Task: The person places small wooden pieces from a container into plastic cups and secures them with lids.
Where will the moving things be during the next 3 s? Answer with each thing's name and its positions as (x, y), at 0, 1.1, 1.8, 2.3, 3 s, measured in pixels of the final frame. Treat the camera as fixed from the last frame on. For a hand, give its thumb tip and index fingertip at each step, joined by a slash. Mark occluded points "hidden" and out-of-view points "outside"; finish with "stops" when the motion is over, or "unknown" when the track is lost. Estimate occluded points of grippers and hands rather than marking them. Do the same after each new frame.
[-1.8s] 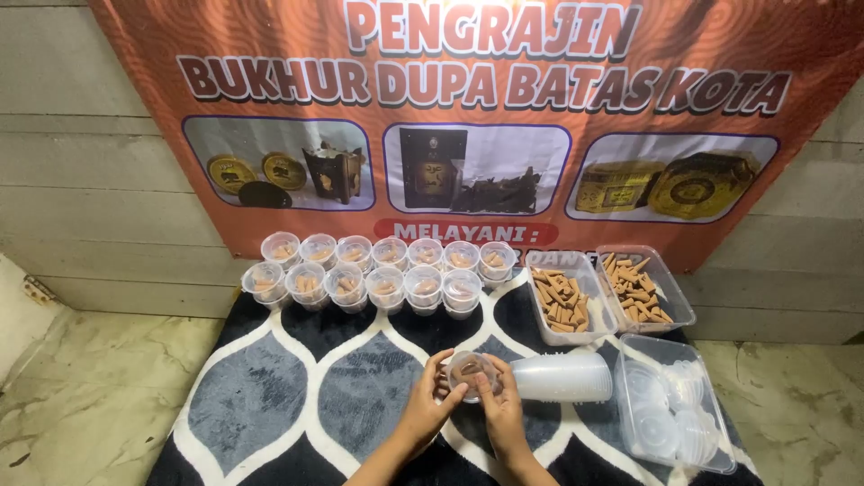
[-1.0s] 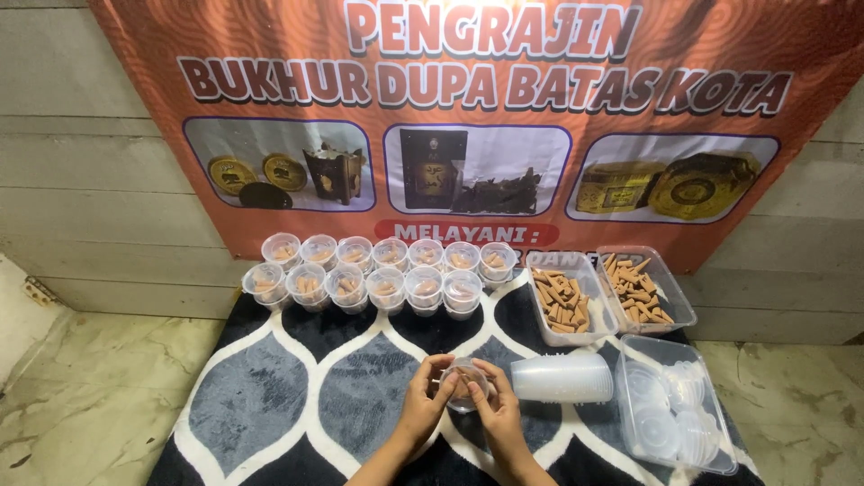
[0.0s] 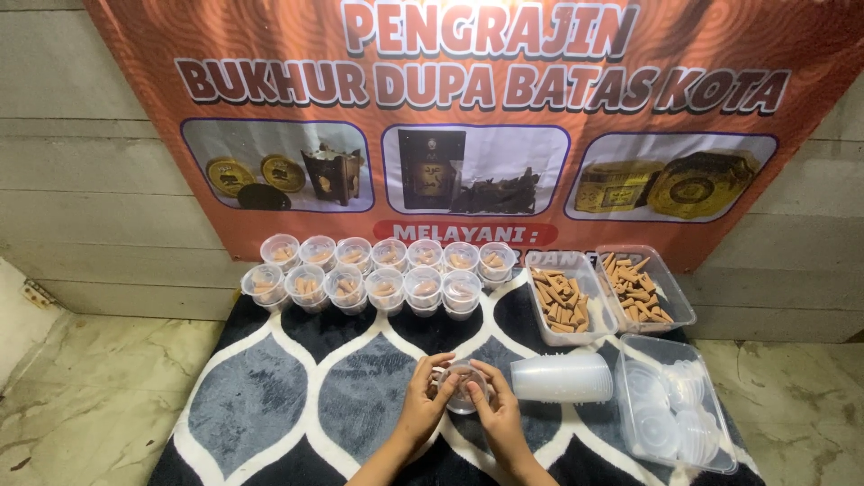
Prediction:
lidded plastic cup of wooden cones: (463, 386) (479, 380) (473, 380) (458, 383) (461, 367)
left hand: (455, 377)/(455, 358) (471, 392)/(466, 362) (469, 391)/(459, 354) (448, 372)/(457, 355) (447, 369)/(447, 357)
right hand: (469, 386)/(469, 363) (484, 376)/(492, 359) (481, 379)/(485, 360) (471, 383)/(478, 377) (465, 390)/(480, 362)

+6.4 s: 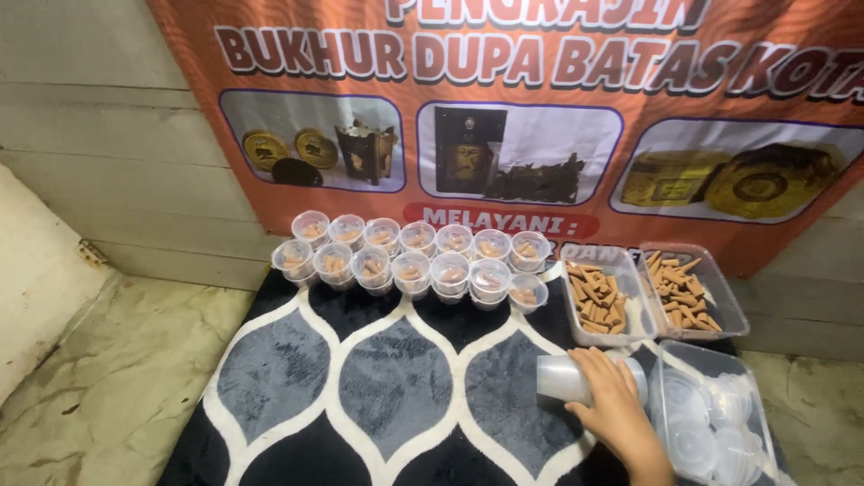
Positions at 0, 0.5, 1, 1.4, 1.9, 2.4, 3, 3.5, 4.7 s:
open clear plastic cup: hidden hidden (538, 374) (513, 368) (502, 375) stops
right hand: (567, 408)/(569, 354) (564, 410)/(562, 358) (566, 408)/(565, 357) (572, 400)/(573, 351) (557, 362)/(572, 323) (579, 304)/(580, 316) (579, 309)/(578, 340) (582, 312)/(576, 341) (497, 350)/(507, 363)

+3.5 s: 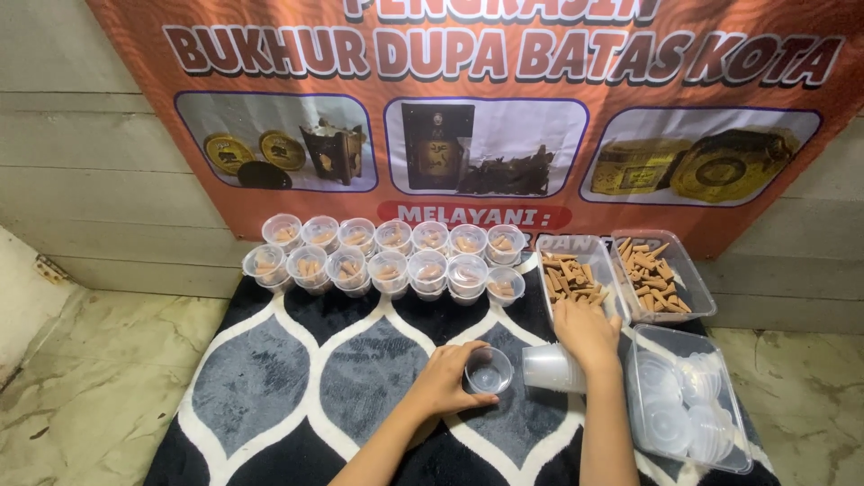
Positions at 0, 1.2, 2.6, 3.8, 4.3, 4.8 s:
right hand: (564, 304)/(559, 332) (482, 345)/(493, 357) (567, 301)/(563, 315) (554, 309)/(537, 304) (495, 363)/(482, 361) (493, 372)/(475, 362)

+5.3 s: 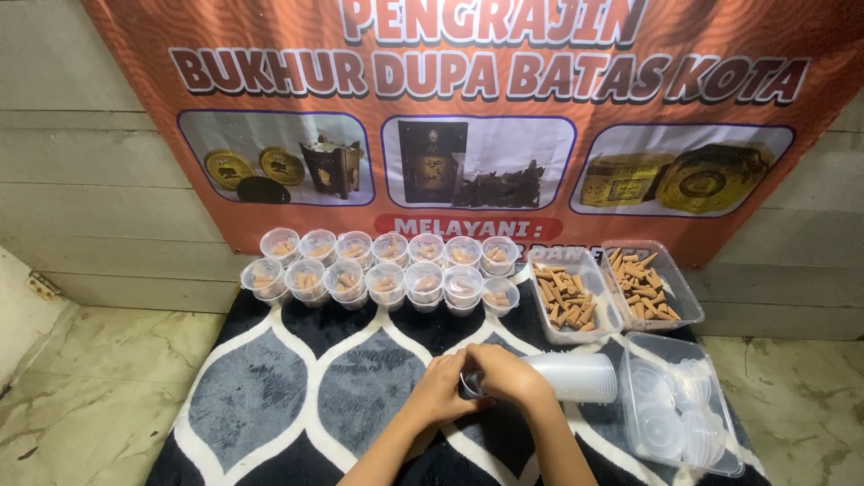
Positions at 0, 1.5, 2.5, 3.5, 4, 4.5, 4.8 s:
left hand: (491, 404)/(480, 360) (492, 404)/(487, 347) (493, 406)/(488, 348) (494, 406)/(488, 347) (493, 404)/(488, 346) (494, 402)/(488, 345) (477, 392)/(483, 345)
right hand: (489, 378)/(474, 372) (567, 319)/(559, 348) (562, 323)/(561, 345) (524, 335)/(525, 337) (489, 416)/(488, 418) unknown

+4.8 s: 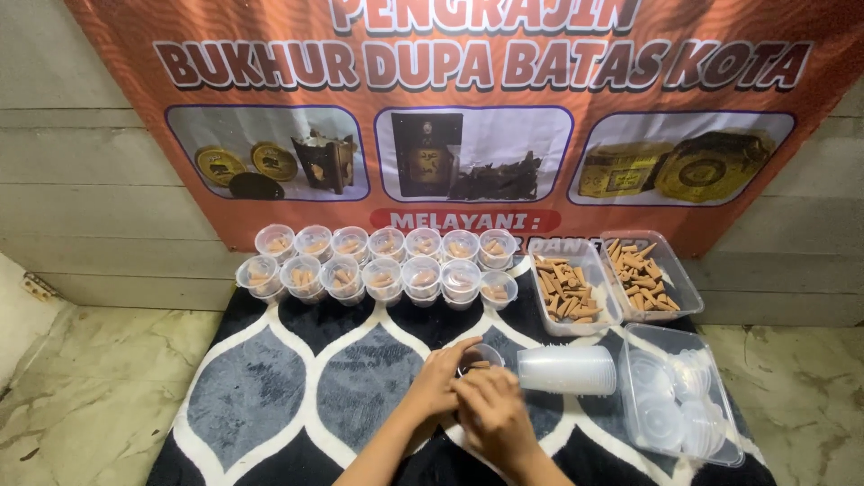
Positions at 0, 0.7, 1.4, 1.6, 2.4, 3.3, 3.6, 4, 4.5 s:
few brown wooden cones: hidden hidden hidden hidden hidden hidden (562, 318) (524, 342) (479, 371)
left hand: (476, 389)/(482, 341) (494, 403)/(487, 342) stops
right hand: (461, 411)/(453, 391) (527, 347)/(528, 319) (559, 305)/(558, 331) (556, 307)/(558, 321) (558, 312)/(556, 343) (556, 311)/(560, 319) (556, 316)/(557, 325) (503, 356)/(515, 374) (485, 379)/(499, 395)

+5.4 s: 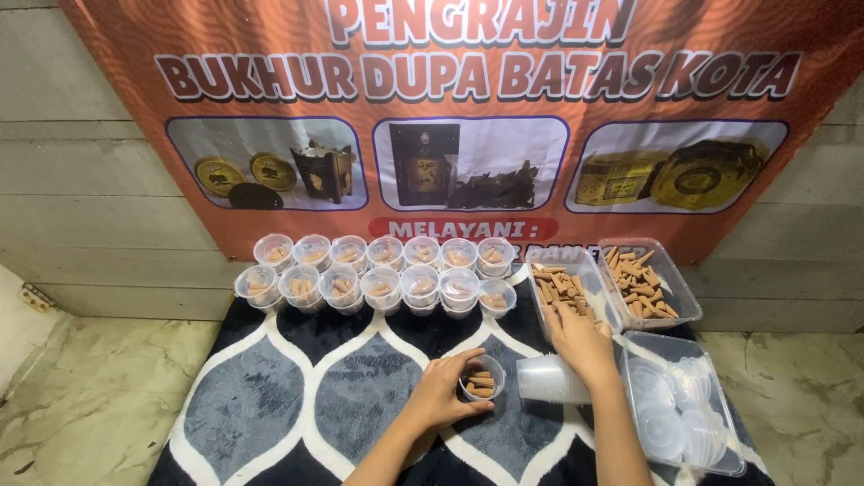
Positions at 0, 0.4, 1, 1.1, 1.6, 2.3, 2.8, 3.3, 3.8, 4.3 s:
open clear plastic cup: (482, 378) (482, 379) (482, 378) (481, 378) (481, 378) (479, 380) (479, 379) (465, 380) (462, 357) (465, 367)
few brown wooden cones: hidden hidden hidden hidden (561, 330) (483, 374) (479, 378) (471, 367) (463, 357) (461, 362)
left hand: (493, 410)/(486, 350) (494, 410)/(486, 350) (494, 410)/(486, 350) (493, 409)/(486, 349) (493, 409)/(485, 350) (490, 407)/(486, 351) (491, 408)/(483, 348) (480, 395)/(472, 342) (479, 379)/(466, 366) (475, 383)/(454, 342)
right hand: (548, 309)/(551, 308) (529, 316)/(546, 328) (536, 326)/(550, 332) (537, 330)/(552, 338) (570, 344)/(552, 332) (492, 378)/(487, 379) (497, 372)/(486, 384) (477, 392)/(463, 381) (658, 393)/(657, 382) (628, 373)/(641, 365)

